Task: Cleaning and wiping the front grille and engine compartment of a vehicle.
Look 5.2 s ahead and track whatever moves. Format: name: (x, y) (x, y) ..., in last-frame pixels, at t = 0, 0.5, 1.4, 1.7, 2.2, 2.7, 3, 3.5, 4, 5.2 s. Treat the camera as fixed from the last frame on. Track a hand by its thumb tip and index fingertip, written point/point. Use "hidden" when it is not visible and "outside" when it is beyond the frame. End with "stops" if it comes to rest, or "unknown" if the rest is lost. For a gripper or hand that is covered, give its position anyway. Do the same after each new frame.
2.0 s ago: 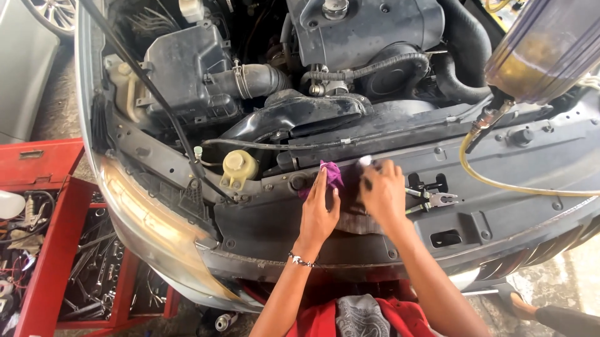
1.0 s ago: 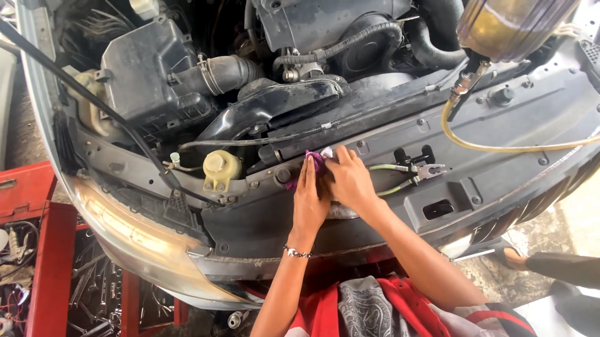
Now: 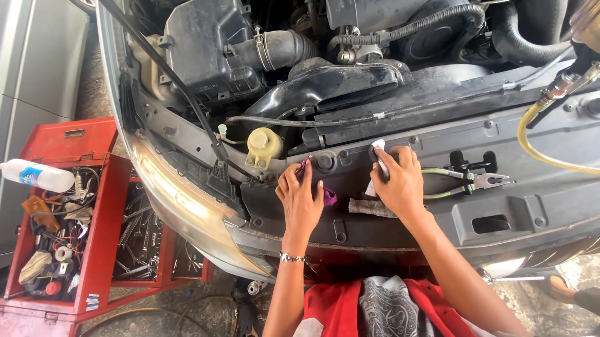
purple rag: (314, 184) (318, 191) (324, 187) (323, 186) (325, 189) (304, 196) (308, 191) (329, 193) (331, 190) (341, 184)
small white cloth: (378, 161) (376, 161) (381, 161) (382, 161) (386, 164) (383, 167) (384, 167) (374, 173) (353, 168) (358, 163)
left hand: (319, 184)/(308, 164) (320, 186)/(310, 166) (332, 191)/(313, 171) (325, 188)/(310, 170) (329, 195)/(318, 177) (305, 199)/(292, 184) (314, 195)/(302, 180) (342, 208)/(335, 189) (343, 207)/(337, 187) (355, 200)/(351, 180)
right hand: (375, 166)/(376, 148) (374, 166)/(376, 149) (379, 165)/(381, 147) (380, 166)/(382, 149) (383, 170)/(384, 153) (379, 172)/(381, 156) (380, 172)/(382, 156) (372, 177)/(373, 159) (354, 186)/(350, 168) (355, 185)/(354, 164)

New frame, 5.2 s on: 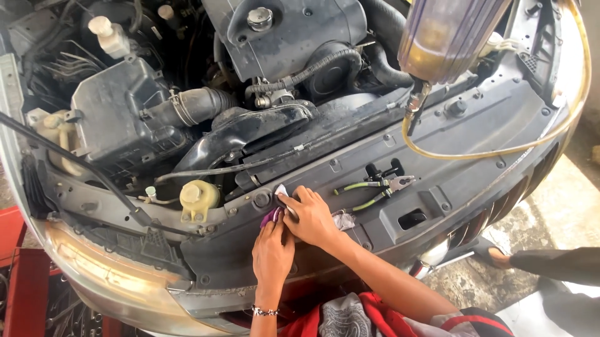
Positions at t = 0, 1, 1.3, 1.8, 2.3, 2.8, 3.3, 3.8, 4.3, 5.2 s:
purple rag: (273, 217) (288, 181) (289, 181) (289, 182) (289, 181) (288, 181) (290, 180) (290, 181) (287, 184) (289, 186)
small white cloth: (282, 194) (302, 189) (299, 179) (298, 178) (298, 177) (297, 176) (299, 175) (299, 176) stops
left hand: (289, 228)/(281, 210) (299, 207)/(291, 187) stops
right hand: (285, 214)/(279, 195) (299, 205)/(297, 171) (301, 202)/(299, 180) (302, 202)/(299, 181) (301, 201)/(300, 181) (301, 200)/(299, 180) (302, 198)/(301, 180) (302, 199)/(301, 181) (300, 201)/(299, 183) (300, 199)/(302, 186)

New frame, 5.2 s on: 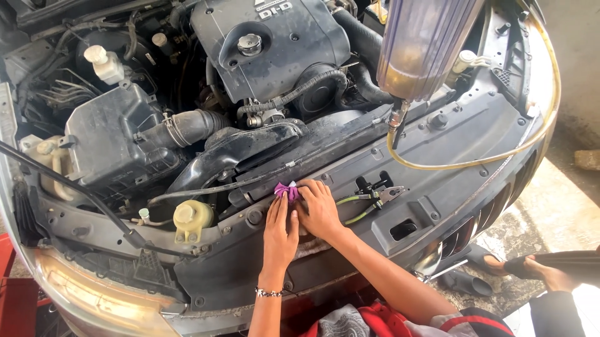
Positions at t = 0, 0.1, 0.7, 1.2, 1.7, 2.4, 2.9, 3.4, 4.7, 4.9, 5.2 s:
purple rag: (285, 192) (285, 192) (282, 194) (282, 198) (261, 195) (262, 197) (262, 198) (264, 197) (287, 199) stops
small white cloth: (292, 185) (293, 185) (290, 185) (293, 186) (288, 188) (328, 145) (294, 162) (312, 188) (344, 143) (344, 139) (329, 144)
left hand: (295, 212)/(285, 194) (295, 212)/(286, 194) (284, 212)/(280, 196) (281, 211)/(273, 193) (275, 210)/(256, 193) (276, 209)/(258, 191) (276, 212)/(259, 194) (276, 212)/(263, 194) (286, 211)/(285, 197) stops
right hand: (297, 204)/(298, 191) (297, 203)/(298, 191) (293, 202)/(292, 189) (296, 201)/(295, 190) (294, 209)/(289, 191) (322, 155)/(329, 138) (292, 183)/(294, 167) (312, 180)/(303, 176) (351, 138)/(354, 127) (349, 133)/(356, 119) (330, 138)/(338, 121)

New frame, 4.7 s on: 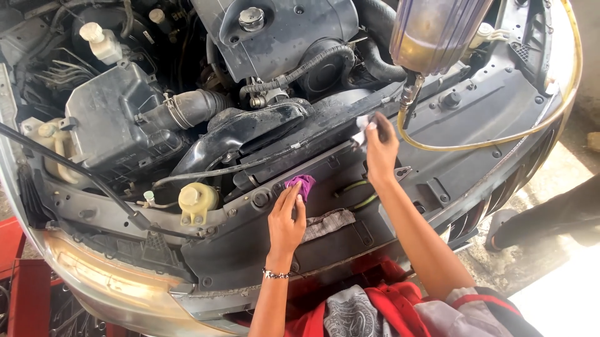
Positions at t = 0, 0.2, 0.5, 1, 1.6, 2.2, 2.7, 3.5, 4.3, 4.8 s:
purple rag: (301, 185) (299, 184) (298, 183) (296, 185) (297, 185) (289, 205) (290, 206) (293, 205) (293, 212) (289, 211)
small white cloth: (363, 131) (363, 127) (347, 131) (311, 157) (336, 141) (282, 174) (288, 176) (312, 141) (303, 157) (287, 160)
left hand: (299, 197)/(299, 183) (299, 196)/(298, 183) (297, 196)/(296, 182) (298, 196)/(297, 182) (297, 197)/(296, 183) (286, 209)/(287, 199) (285, 210)/(286, 200) (289, 208)/(291, 198) (289, 215)/(292, 205) (287, 213)/(289, 203)
right hand: (371, 126)/(374, 114) (368, 120)/(377, 106) (349, 124)/(358, 108) (312, 153)/(312, 133) (340, 128)/(345, 122) (281, 169)/(290, 164) (290, 168)/(293, 162) (308, 143)/(311, 140) (296, 159)/(302, 141) (279, 161)/(282, 156)

